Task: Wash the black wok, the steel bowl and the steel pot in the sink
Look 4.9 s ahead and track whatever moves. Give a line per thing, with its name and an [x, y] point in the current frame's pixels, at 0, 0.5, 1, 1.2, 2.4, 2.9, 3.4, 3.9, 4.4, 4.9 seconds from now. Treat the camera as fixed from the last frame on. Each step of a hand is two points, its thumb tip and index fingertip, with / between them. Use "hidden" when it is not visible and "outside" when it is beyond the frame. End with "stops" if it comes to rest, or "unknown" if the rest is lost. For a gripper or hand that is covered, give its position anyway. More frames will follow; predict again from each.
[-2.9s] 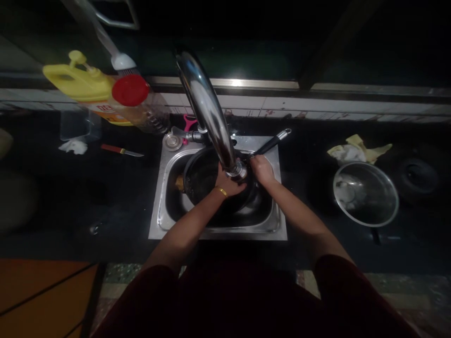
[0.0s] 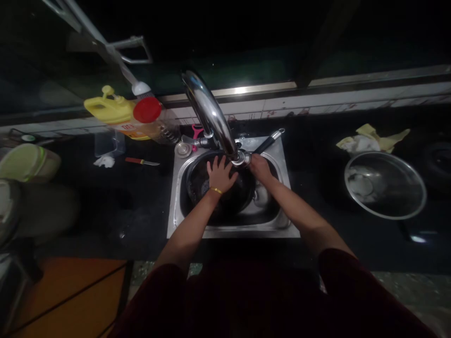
right hand: [248, 165]/[246, 167] [252, 166]/[249, 167] [253, 165]/[248, 161] [250, 162]/[246, 158] [250, 167]/[246, 168] [250, 164]/[244, 159] [248, 166]/[244, 164] [251, 169]/[245, 167] [252, 172]/[247, 171] [248, 176]/[243, 171]

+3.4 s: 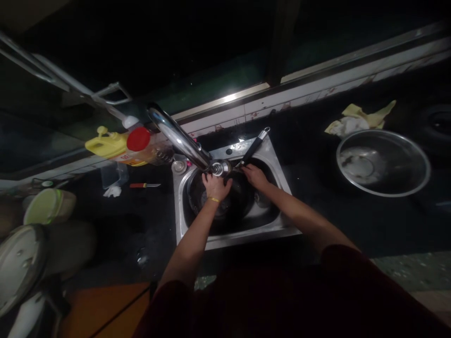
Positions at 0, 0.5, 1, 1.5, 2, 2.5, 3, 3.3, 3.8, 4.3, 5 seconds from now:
right hand: [243, 170]/[238, 168] [246, 172]/[241, 171] [248, 174]/[243, 174] [244, 180]/[238, 175] [246, 180]/[243, 177] [246, 175]/[243, 171] [250, 170]/[248, 166] [244, 175]/[240, 173] [248, 164]/[244, 161] [249, 147]/[245, 145] [236, 172]/[230, 170]

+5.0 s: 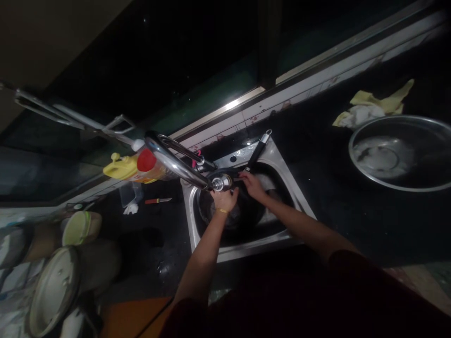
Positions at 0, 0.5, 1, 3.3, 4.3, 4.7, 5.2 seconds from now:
black wok with long handle: [232, 203] [233, 204] [242, 199] [229, 206] [236, 214] [236, 214] [243, 201]
left hand: [236, 188]/[230, 178] [236, 188]/[230, 179] [249, 190]/[244, 178] [228, 189]/[225, 179] [212, 198]/[213, 195] [244, 198]/[250, 192] [213, 185]/[216, 182]
right hand: [242, 180]/[237, 178] [245, 182]/[238, 175] [262, 179]/[255, 178] unknown

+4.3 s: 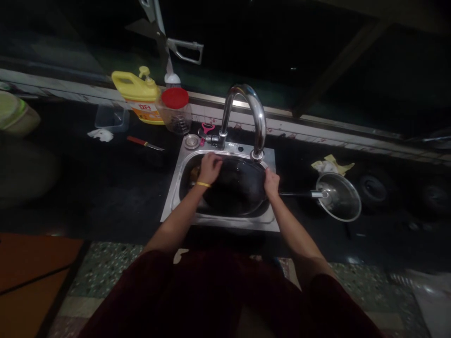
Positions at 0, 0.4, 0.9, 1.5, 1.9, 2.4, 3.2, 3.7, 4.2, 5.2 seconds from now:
black wok with long handle: [234, 186] [237, 185] [241, 180] [240, 180] [240, 180] [242, 180] [243, 177] [244, 182] [245, 182] [238, 180]
left hand: [220, 165]/[221, 163] [255, 174]/[260, 172] [219, 158]/[222, 157] [222, 161]/[225, 159] [226, 171]/[230, 166] [224, 161]/[227, 157] [258, 179]/[263, 179] [259, 163]/[262, 150] [255, 168]/[253, 156] [229, 150]/[233, 150]
right hand: [268, 167]/[268, 179] [271, 170]/[268, 180] [280, 172]/[279, 184] [269, 162]/[269, 172] [273, 160]/[271, 169] [276, 163]/[273, 172] [270, 165]/[269, 170] [270, 164]/[266, 166] [270, 164]/[266, 167] [269, 161]/[254, 166]

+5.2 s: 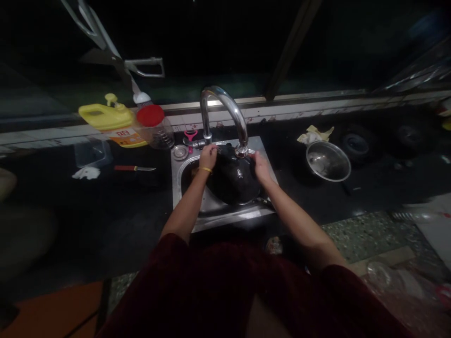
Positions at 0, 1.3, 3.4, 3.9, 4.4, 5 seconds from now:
black wok with long handle: [234, 176] [227, 174] hidden [230, 191] [236, 183] [233, 180]
left hand: [217, 150]/[221, 148] [248, 176]/[253, 175] unknown

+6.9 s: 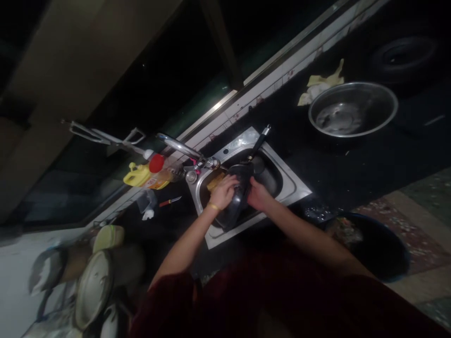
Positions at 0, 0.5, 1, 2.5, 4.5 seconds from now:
black wok with long handle: [235, 195] [234, 195] [232, 197] [232, 196] [226, 188]
left hand: [231, 186]/[238, 180] [234, 181]/[241, 176] [224, 179]/[230, 173] unknown

